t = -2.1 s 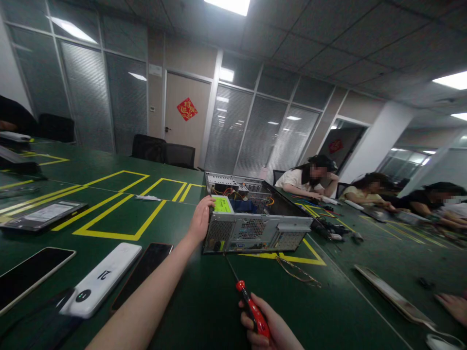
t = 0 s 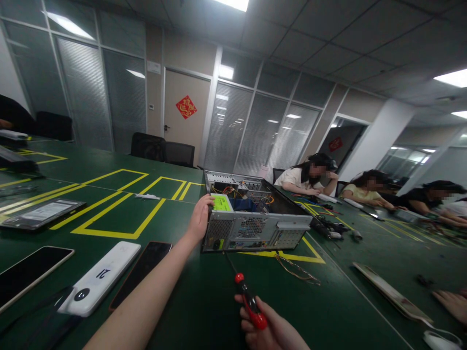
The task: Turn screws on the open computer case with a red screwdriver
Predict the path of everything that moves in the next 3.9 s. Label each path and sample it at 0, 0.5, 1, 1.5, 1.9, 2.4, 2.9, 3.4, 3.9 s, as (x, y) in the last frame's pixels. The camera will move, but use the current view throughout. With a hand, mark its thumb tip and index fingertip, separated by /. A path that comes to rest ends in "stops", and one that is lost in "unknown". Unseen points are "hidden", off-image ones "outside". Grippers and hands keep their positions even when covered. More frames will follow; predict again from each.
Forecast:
red and black screwdriver: (244, 289) (240, 292) (246, 291) (245, 291) (248, 289) (245, 274) (241, 265) (240, 263) (242, 253)
right hand: (253, 295)/(240, 298) (250, 295)/(237, 294) (247, 308)/(249, 286) (248, 317)/(242, 290) (253, 308)/(250, 290) (253, 294)/(249, 277) (247, 284)/(243, 266) (248, 282)/(242, 266) (246, 262)/(247, 254)

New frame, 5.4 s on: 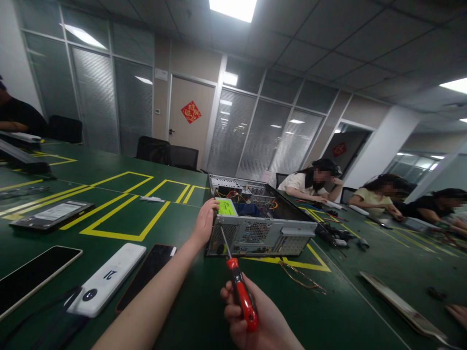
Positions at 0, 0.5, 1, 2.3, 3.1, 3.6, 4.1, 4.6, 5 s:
red and black screwdriver: (237, 279) (236, 278) (239, 276) (251, 299) (244, 302) (249, 298) stops
right hand: (239, 269)/(229, 282) (239, 270)/(228, 281) (240, 268)/(231, 280) (251, 294)/(251, 301) (247, 296)/(237, 305) (250, 293)/(245, 306) (250, 293)/(247, 308) (255, 294)/(245, 303) (252, 294)/(244, 306)

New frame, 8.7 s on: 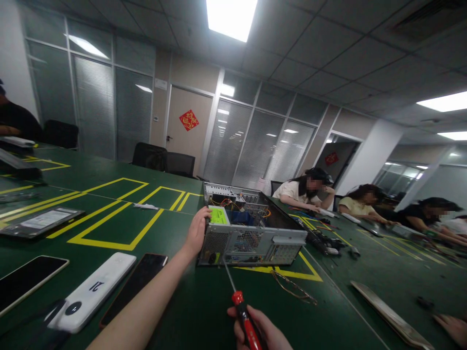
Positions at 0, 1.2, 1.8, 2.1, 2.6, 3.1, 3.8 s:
red and black screwdriver: (242, 310) (263, 275) (264, 273) (261, 275) (260, 276) (244, 286) (254, 282)
right hand: (243, 304)/(230, 316) (269, 291)/(270, 283) (271, 288)/(273, 279) (264, 293)/(265, 282) (273, 291)/(270, 279) (249, 291)/(235, 298) (256, 280)/(244, 287)

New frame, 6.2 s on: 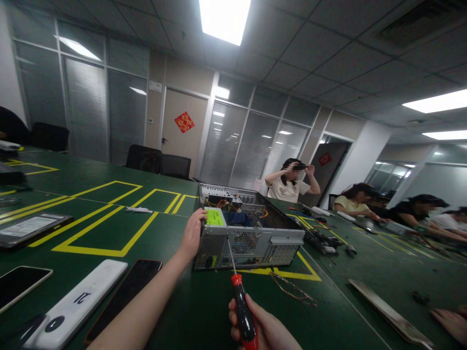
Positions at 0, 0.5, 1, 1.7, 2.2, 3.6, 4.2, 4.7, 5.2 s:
red and black screwdriver: (239, 293) (241, 292) (250, 289) (248, 288) (249, 288) (240, 280) (246, 285) (243, 279) (242, 284)
right hand: (243, 290)/(230, 306) (243, 289)/(230, 304) (255, 280)/(246, 297) (253, 283)/(245, 301) (253, 281)/(246, 293) (254, 297)/(235, 277) (256, 281)/(234, 281) (260, 296)/(236, 279) (258, 292)/(235, 281)

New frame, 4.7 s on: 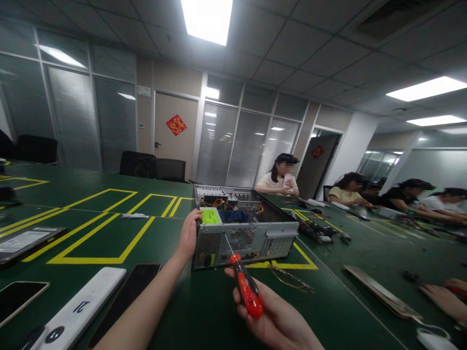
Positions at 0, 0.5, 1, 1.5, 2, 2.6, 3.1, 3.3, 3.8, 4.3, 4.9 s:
red and black screwdriver: (240, 272) (239, 278) (245, 272) (249, 273) (256, 262) (256, 263) (256, 266) (254, 265) (252, 266) (255, 267) (251, 268)
right hand: (256, 286)/(234, 274) (254, 283)/(232, 275) (260, 287)/(239, 279) (256, 283)/(245, 262) (264, 275)/(269, 257) (268, 275)/(278, 248) (270, 273)/(275, 246) (261, 278)/(273, 249) (263, 287)/(258, 271) (263, 284)/(262, 270) (258, 287)/(254, 272)

